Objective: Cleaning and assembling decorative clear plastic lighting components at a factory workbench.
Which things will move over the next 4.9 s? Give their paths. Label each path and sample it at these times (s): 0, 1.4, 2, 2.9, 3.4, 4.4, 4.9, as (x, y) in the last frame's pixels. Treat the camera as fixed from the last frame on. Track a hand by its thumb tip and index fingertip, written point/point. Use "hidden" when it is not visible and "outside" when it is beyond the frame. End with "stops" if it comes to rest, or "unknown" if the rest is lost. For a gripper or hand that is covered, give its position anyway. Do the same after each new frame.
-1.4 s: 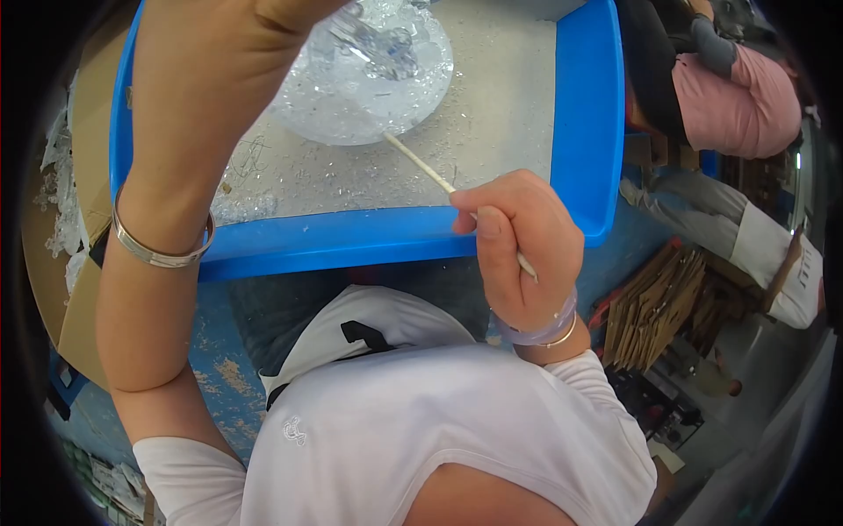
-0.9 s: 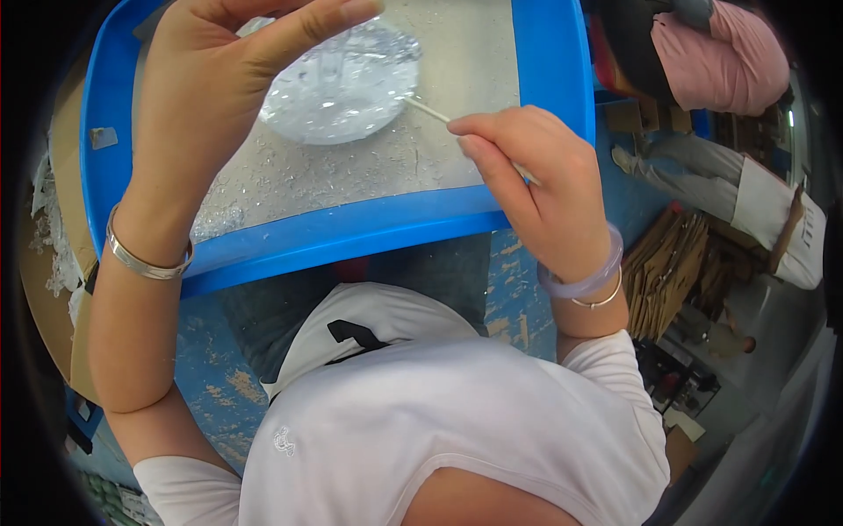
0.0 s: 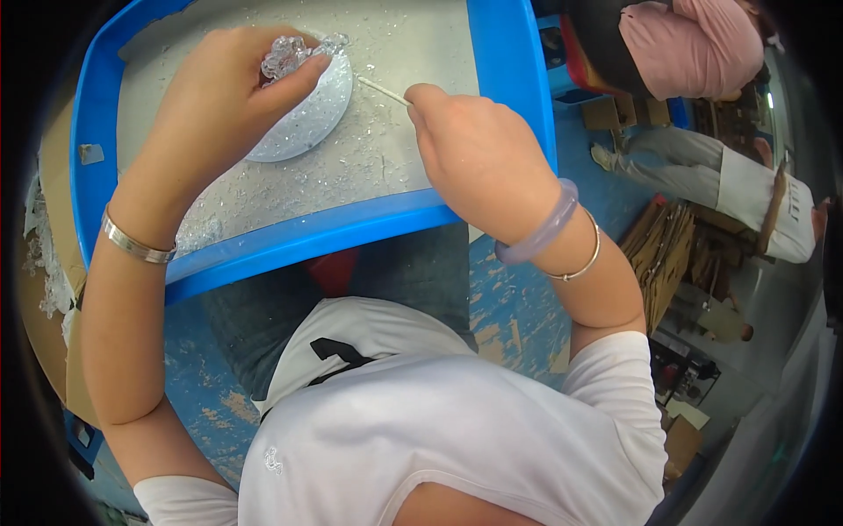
clear plastic ornament with round base: (306, 103) (315, 94) (312, 91) (310, 85) (312, 91) (225, 29) outside
thin white scraping tool: (399, 99) (366, 80) (366, 80) (365, 81) (362, 83) outside outside
left hand: (315, 68)/(298, 60) (330, 66)/(312, 60) (335, 62)/(303, 68) (330, 62)/(303, 65) (331, 75)/(315, 67) outside outside
right hand: (425, 122)/(428, 115) (385, 123)/(385, 113) (387, 126)/(386, 121) (386, 130)/(383, 126) (374, 131)/(372, 125) outside outside

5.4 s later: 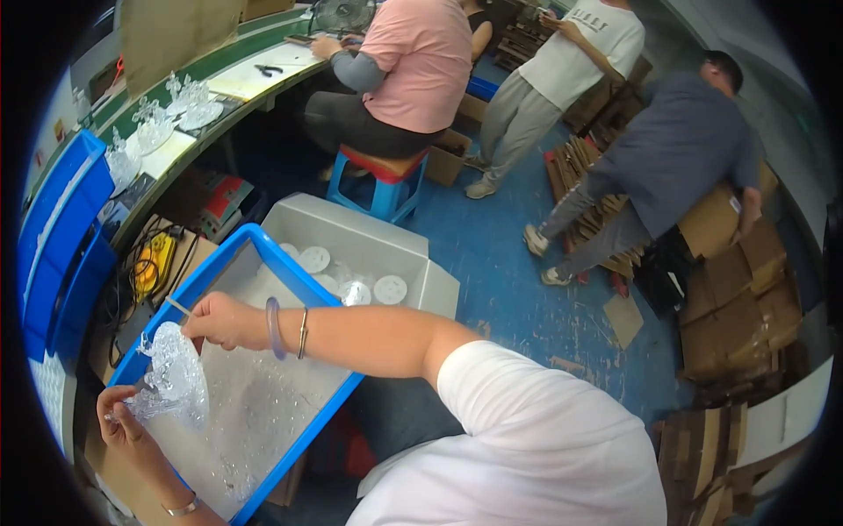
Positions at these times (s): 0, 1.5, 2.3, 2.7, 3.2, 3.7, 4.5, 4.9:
clear plastic ornament with round base: (169, 379) (153, 422) (155, 422) (152, 417) (149, 416) (149, 414) (158, 418) (159, 416)
thin white scraping tool: (186, 312) (203, 362) (209, 377) (210, 380) (205, 367) (206, 367) (214, 389) (214, 387)
left hand: (111, 402)/(123, 397) (105, 409)/(124, 433) (105, 407)/(123, 432) (102, 405)/(120, 428) stops
right hand: (184, 336)/(190, 348) (203, 367)/(204, 363) (211, 379)/(216, 381) (211, 382)/(211, 378) (201, 367)/(207, 369) (208, 373)/(209, 368) (213, 395)/(213, 390) (214, 392)/(216, 387)

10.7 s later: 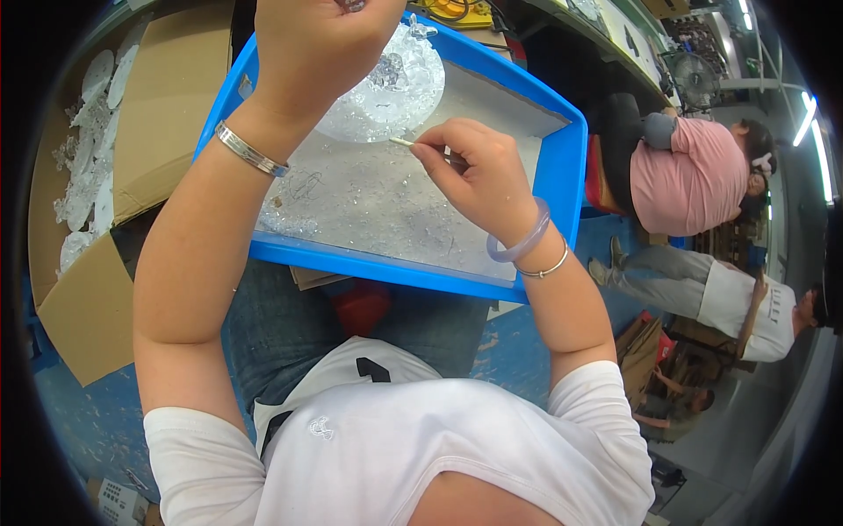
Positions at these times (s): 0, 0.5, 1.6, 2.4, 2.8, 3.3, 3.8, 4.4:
clear plastic ornament with round base: (385, 79) (395, 80) (407, 83) (383, 80) stops
thin white scraping tool: (421, 149) (415, 150) (419, 147) (435, 139) (442, 133) (436, 137) (454, 123) (453, 119)
left hand: outside/(346, 12) outside/(368, 14) outside/(369, 24) outside/(350, 16) outside/(341, 15) stops
right hand: (422, 152)/(425, 148) (414, 153)/(418, 149) (414, 152)/(421, 149) (435, 143)/(443, 143) (443, 136)/(450, 136) (439, 138)/(447, 138) (453, 128)/(460, 127) (454, 125)/(460, 126)

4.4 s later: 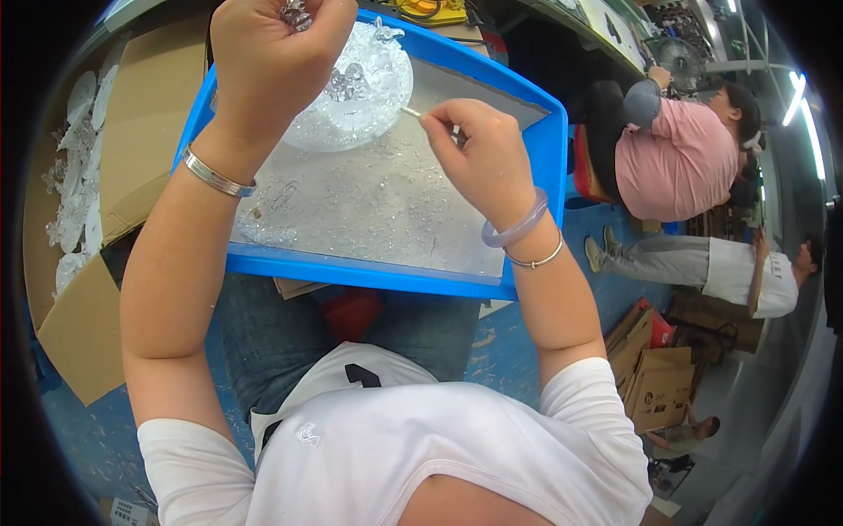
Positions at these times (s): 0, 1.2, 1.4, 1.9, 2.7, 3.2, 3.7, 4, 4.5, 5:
clear plastic ornament with round base: (348, 85) (348, 110) (342, 112) (343, 116) (348, 119) (346, 112) (344, 111) (348, 116) (347, 122) (350, 126)
left hand: outside/(301, 29) (347, 15)/(307, 48) (340, 12)/(302, 49) (353, 23)/(319, 54) (349, 20)/(317, 53) (345, 18)/(317, 51) (344, 14)/(315, 48) (350, 22)/(318, 57) (349, 20)/(319, 57) (353, 26)/(320, 62)

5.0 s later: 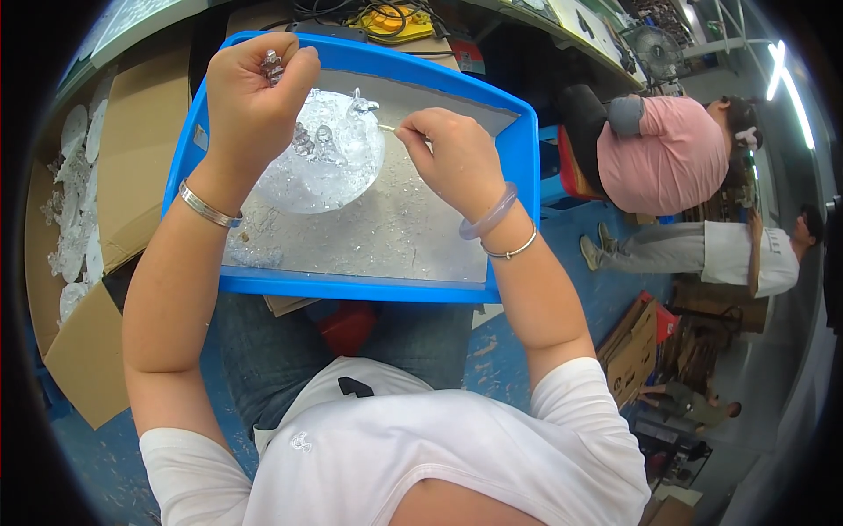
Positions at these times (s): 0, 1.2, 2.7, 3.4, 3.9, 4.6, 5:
clear plastic ornament with round base: (319, 147) (318, 130) (308, 113) (313, 121) (320, 104) (349, 83) (369, 83)
thin white scraping tool: (402, 131) (401, 144) (389, 155) (377, 159) (418, 130) (432, 133) (456, 125)
left hand: (312, 55)/(286, 91) (301, 54)/(277, 79) (282, 33)/(271, 62) (296, 38)/(275, 70) (288, 23)/(274, 61) (341, 36)/(331, 34) (359, 100)/(361, 64)
right hand: (405, 133)/(408, 134) (401, 146)/(404, 144) (387, 164)/(389, 161) (373, 167)/(380, 162) (393, 130)/(387, 131) (407, 113)/(397, 107) (442, 94)/(429, 89)

